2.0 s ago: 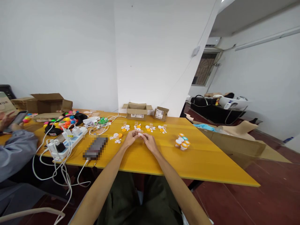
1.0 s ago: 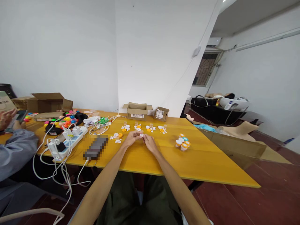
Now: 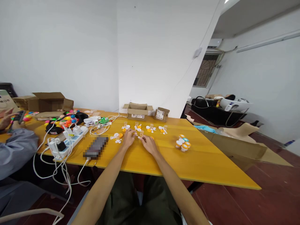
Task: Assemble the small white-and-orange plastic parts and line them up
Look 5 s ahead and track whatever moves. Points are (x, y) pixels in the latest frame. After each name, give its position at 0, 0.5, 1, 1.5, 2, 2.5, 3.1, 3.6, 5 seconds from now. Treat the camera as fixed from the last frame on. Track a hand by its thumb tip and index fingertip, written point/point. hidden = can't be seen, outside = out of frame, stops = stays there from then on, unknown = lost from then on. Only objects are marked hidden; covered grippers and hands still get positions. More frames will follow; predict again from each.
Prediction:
orange round plastic cap: hidden hidden (153, 137) (149, 138) (147, 138) (145, 139) (145, 139) (145, 138) hidden
left hand: (135, 134)/(137, 133) (133, 136)/(135, 135) (135, 136)/(136, 136) (137, 137)/(138, 137) (138, 137)/(140, 136) (141, 144)/(145, 138) (142, 144)/(146, 138) (141, 143)/(144, 138) (142, 143)/(143, 142)
right hand: (140, 139)/(139, 141) (140, 141)/(139, 141) (148, 137)/(148, 136) (146, 140)/(145, 138) (144, 141)/(142, 138) (143, 141)/(142, 137) (141, 141)/(140, 137) (140, 140)/(140, 137) (147, 139)/(147, 140)

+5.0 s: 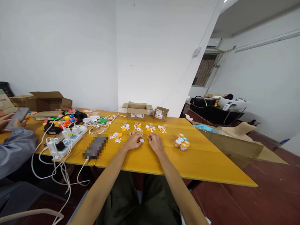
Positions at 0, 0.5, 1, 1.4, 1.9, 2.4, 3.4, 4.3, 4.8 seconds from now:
right hand: (147, 138)/(147, 139) (142, 137)/(141, 138) (140, 137)/(141, 138) (141, 138)/(141, 138) (142, 138)/(141, 138) (142, 139)/(140, 139) (144, 138)/(142, 138) (142, 135)/(143, 137) (141, 135)/(143, 137)

